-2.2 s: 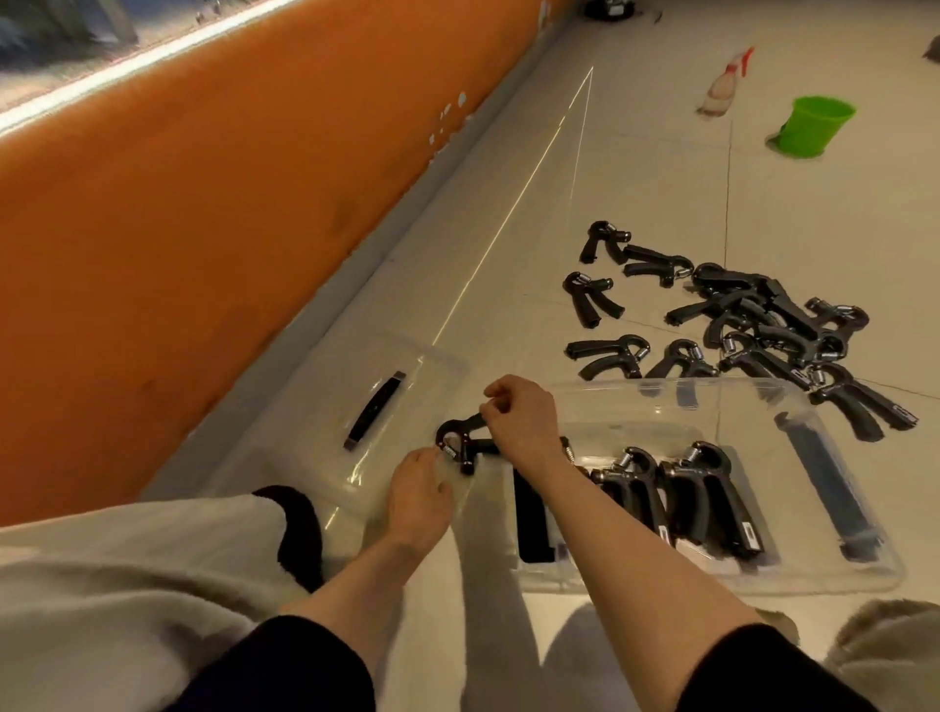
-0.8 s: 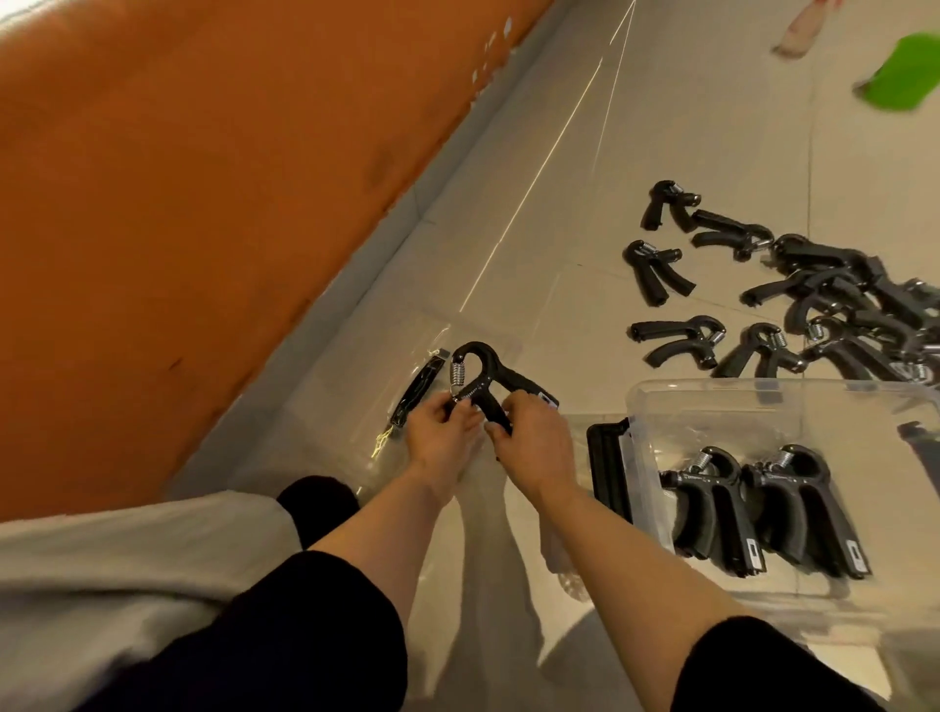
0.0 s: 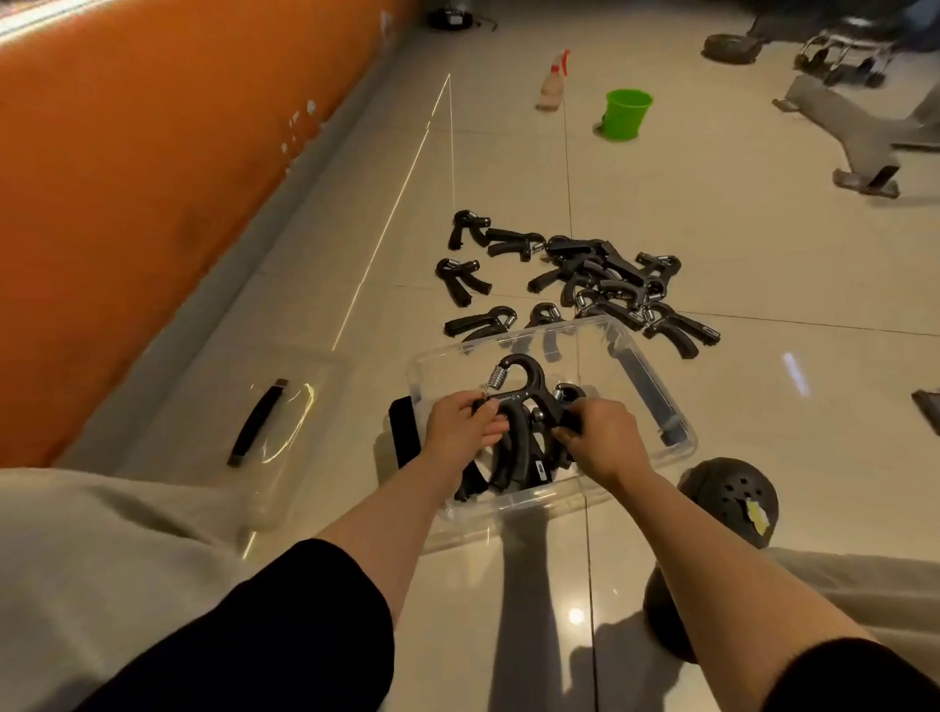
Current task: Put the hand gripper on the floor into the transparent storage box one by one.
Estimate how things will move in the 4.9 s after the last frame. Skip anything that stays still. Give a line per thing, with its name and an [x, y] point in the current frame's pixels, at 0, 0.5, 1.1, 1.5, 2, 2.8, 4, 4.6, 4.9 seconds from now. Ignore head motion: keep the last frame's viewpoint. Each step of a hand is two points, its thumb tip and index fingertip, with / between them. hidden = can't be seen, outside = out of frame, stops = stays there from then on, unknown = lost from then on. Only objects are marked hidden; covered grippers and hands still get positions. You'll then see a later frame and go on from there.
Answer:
black hand gripper: [523, 399] [525, 434] [510, 436] [516, 436] [510, 435] stops
transparent storage box: [543, 418] [544, 422] [548, 427] [551, 428] [552, 428] [537, 425] [499, 433] stops
left hand: [493, 404]/[494, 399] [482, 434]/[489, 398] [442, 418]/[433, 364] [442, 424]/[446, 380] [444, 424]/[446, 379] [490, 423]/[494, 386] [702, 346]/[693, 325] [689, 323]/[670, 312] [672, 321]/[653, 315]
right hand: [552, 429]/[557, 425] [555, 446]/[562, 446] [544, 441]/[543, 441] [546, 444]/[545, 446] [542, 448]/[541, 443] [560, 410]/[558, 412] [705, 360]/[703, 356] [708, 326]/[705, 324] [698, 327]/[698, 325]

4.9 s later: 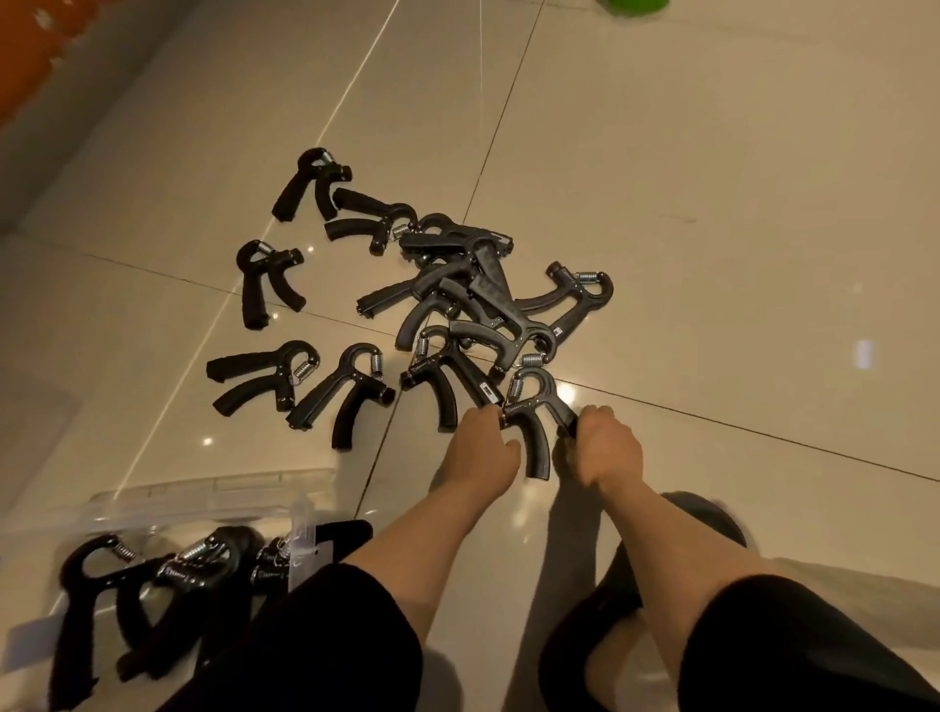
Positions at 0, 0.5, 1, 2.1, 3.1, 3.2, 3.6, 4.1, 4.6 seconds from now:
black hand gripper: [535, 408] [453, 331] [80, 512] [260, 610] [235, 533] [233, 525] [200, 496] [177, 486] [177, 486]
transparent storage box: [162, 595] [162, 595] [162, 595] [157, 626] [132, 599] [129, 593] [135, 562] [69, 596] [77, 574]
left hand: [514, 435]/[502, 408] [448, 405]/[433, 398] [85, 609]/[66, 608] [233, 667]/[224, 642] unknown
right hand: [573, 436]/[581, 427] [482, 385]/[505, 384] [93, 606]/[152, 576] [254, 667]/[263, 571] [231, 523]/[242, 534] [223, 498]/[226, 512] [188, 429]/[192, 414] [235, 397]/[267, 365] [494, 384]/[494, 367]

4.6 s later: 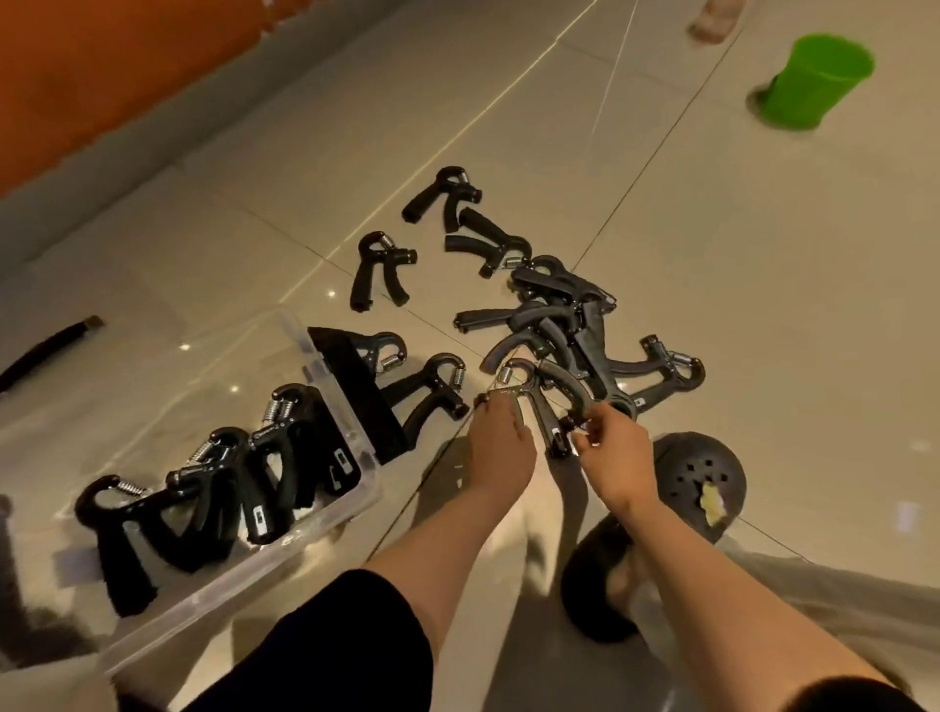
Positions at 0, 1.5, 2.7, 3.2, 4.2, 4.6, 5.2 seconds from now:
black hand gripper: [585, 391] [441, 282] [180, 429] [234, 454] [247, 459] [239, 459] [220, 463]
left hand: [517, 421]/[518, 411] [398, 313]/[403, 323] [158, 453]/[174, 431] [199, 491]/[203, 476] [209, 512]/[188, 469] [195, 495]/[182, 478] [430, 345]/[436, 326]
right hand: [578, 435]/[580, 419] [457, 309]/[496, 321] [183, 460]/[173, 456] [227, 483]/[238, 486] [234, 486]/[245, 483] [228, 488]/[243, 487] [455, 363]/[460, 363]

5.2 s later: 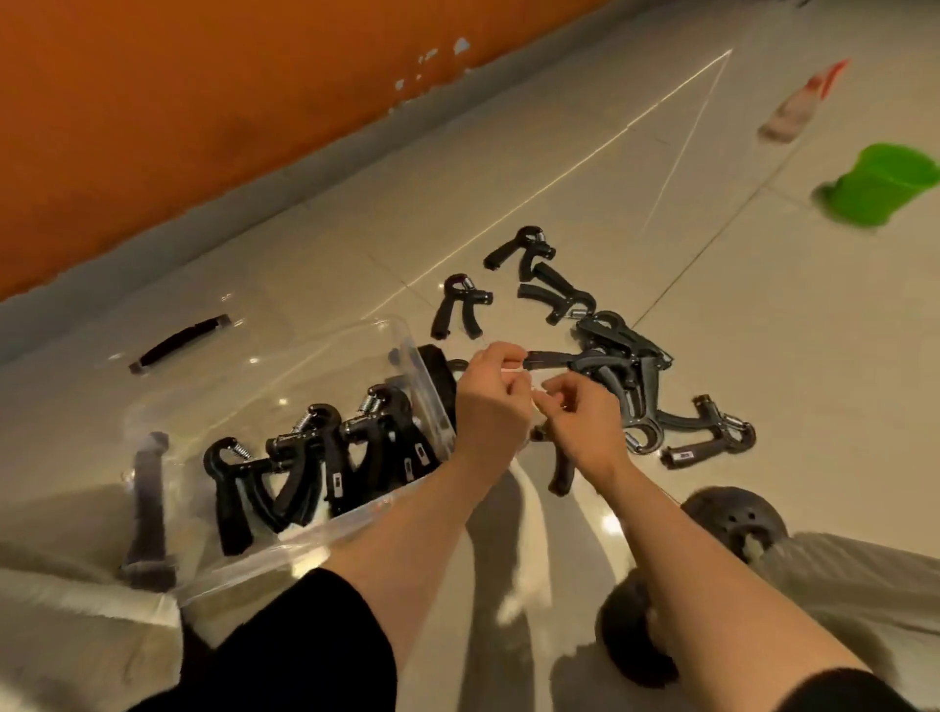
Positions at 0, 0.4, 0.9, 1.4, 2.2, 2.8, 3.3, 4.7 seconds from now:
black hand gripper: [560, 458] [560, 458] [577, 429] [545, 306] [367, 423] [379, 419] [376, 421] [378, 412]
left hand: [521, 368]/[526, 354] [569, 467]/[562, 442] [569, 464]/[566, 461] [528, 366]/[524, 345] [344, 453]/[354, 440] [358, 455]/[374, 432] [349, 440]/[370, 433] [606, 416]/[608, 406]
right hand: [534, 388]/[536, 390] [620, 472]/[622, 474] [590, 473]/[600, 475] [542, 373]/[554, 370] [387, 452]/[396, 446] [402, 438]/[401, 432] [398, 427]/[387, 435] [650, 391]/[659, 384]

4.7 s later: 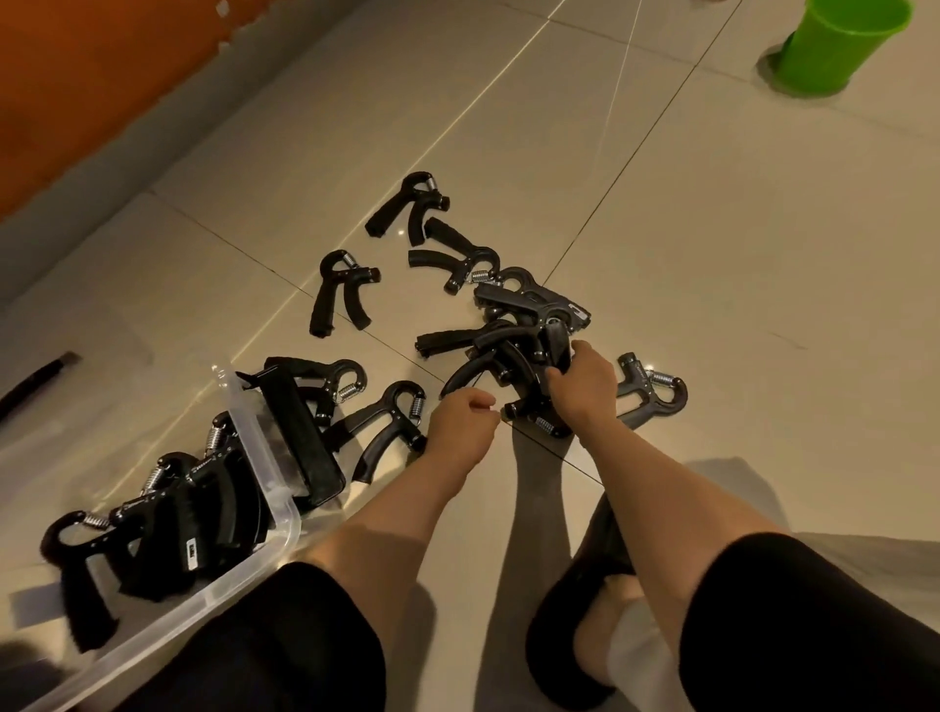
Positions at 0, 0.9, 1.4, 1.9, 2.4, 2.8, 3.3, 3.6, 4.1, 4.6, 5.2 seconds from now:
black hand gripper: [546, 382] [453, 351] [264, 360] [79, 510] [122, 521] [137, 513] [141, 517] [148, 509] stops
black hand gripper: [651, 392] [651, 392] [651, 392] [651, 392] [651, 392] [651, 392] [651, 392] [651, 392] [651, 392] [651, 392] [614, 371]
left hand: [492, 414]/[498, 398] [363, 335]/[412, 371] [231, 433]/[238, 411] [76, 595]/[67, 577] [75, 606]/[100, 575] [97, 588]/[113, 558] [100, 592]/[111, 541] [79, 540]/[84, 501] [332, 444]/[351, 415] [550, 474]/[556, 444] [518, 417]/[521, 393]
right hand: [551, 367]/[564, 354] [467, 363]/[460, 358] [317, 394]/[289, 402] [106, 591]/[109, 584] [147, 573]/[161, 556] [163, 551]/[171, 543] [163, 559]/[169, 551] [131, 519]/[137, 518] [468, 421]/[470, 416] [621, 437]/[625, 450] [584, 399]/[599, 405]

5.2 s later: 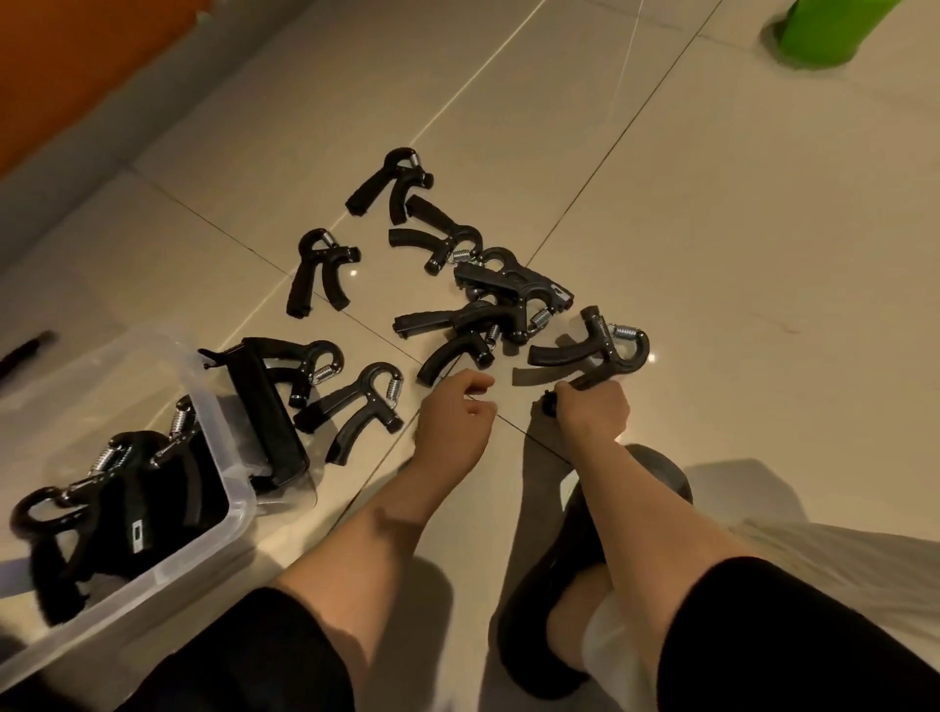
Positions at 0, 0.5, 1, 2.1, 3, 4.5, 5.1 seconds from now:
black hand gripper: [596, 354] [369, 281] [140, 386] [45, 488] [121, 513] [141, 504] [149, 500]
left hand: [488, 399]/[493, 374] [292, 378]/[296, 370] [56, 500]/[68, 482] outside [8, 597]/[26, 550] [25, 574]/outside [61, 576]/[40, 511]
right hand: [562, 382]/[578, 389] [338, 378]/[362, 358] [113, 480]/[132, 466] outside [72, 521]/[84, 479] [128, 490]/[106, 448] [120, 494]/[100, 451]

